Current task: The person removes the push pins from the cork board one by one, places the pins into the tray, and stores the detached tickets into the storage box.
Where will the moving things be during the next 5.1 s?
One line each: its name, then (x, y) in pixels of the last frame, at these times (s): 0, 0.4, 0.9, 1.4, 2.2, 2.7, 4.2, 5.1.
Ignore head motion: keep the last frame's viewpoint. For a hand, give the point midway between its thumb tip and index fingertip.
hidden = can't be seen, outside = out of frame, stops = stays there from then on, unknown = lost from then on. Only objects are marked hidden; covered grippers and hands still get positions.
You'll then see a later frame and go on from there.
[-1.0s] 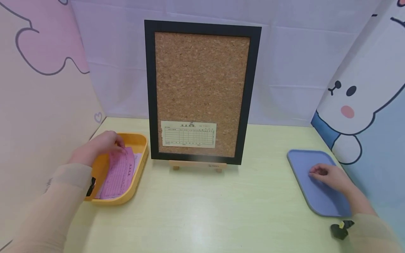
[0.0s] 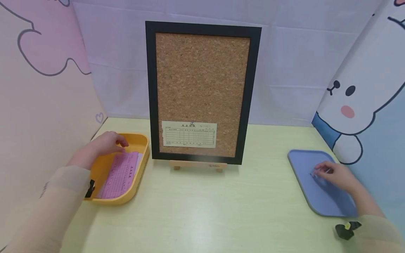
left hand: (125, 149) (129, 142) (131, 132) (137, 131) (148, 124) (158, 123) (166, 128) (168, 131)
right hand: (315, 172) (313, 164) (309, 153) (302, 146) (276, 141) (254, 142) (197, 130) (194, 125)

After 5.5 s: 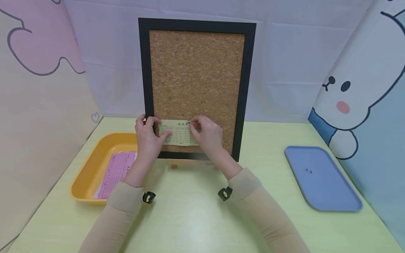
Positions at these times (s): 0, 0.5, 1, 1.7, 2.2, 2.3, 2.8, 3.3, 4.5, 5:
small metal push pin: (189, 122) (189, 121) (188, 121) (188, 121) (188, 121) (188, 121) (188, 121) (189, 121) (195, 123) (208, 119)
left hand: (165, 128) (165, 128) (164, 131) (163, 130) (163, 130) (163, 130) (163, 130) (163, 130) (157, 131) (155, 133)
right hand: (190, 123) (190, 123) (188, 122) (189, 122) (189, 121) (188, 121) (189, 122) (189, 122) (195, 123) (210, 119)

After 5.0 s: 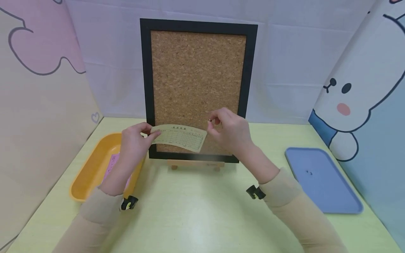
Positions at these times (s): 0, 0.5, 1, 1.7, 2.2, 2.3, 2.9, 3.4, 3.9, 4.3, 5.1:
pale yellow paper ticket: (178, 137) (177, 137) (173, 137) (160, 139) (143, 142) (141, 141) (124, 144) (113, 153) (109, 162) (109, 166) (118, 170)
small metal push pin: (209, 120) (229, 120) (250, 119) (281, 123) (299, 129) (302, 130) (313, 137) (315, 146) (313, 153) (311, 157) (306, 162)
left hand: (156, 133) (153, 134) (148, 133) (136, 129) (122, 127) (119, 126) (105, 127) (102, 133) (105, 142) (108, 145) (119, 152)
right hand: (211, 120) (231, 119) (251, 119) (282, 123) (301, 130) (304, 131) (314, 138) (314, 147) (313, 154) (311, 158) (306, 163)

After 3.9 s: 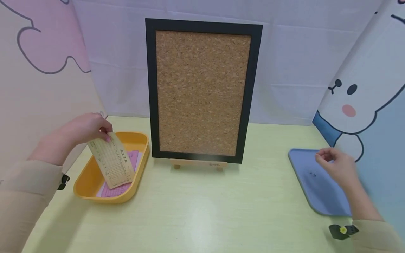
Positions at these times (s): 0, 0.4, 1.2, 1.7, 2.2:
pale yellow paper ticket: (113, 160) (113, 164) (121, 168) stops
small metal push pin: (317, 155) (315, 158) (310, 164) stops
left hand: (109, 141) (112, 144) (122, 151) (124, 149) (127, 148)
right hand: (317, 156) (315, 159) (310, 164) stops

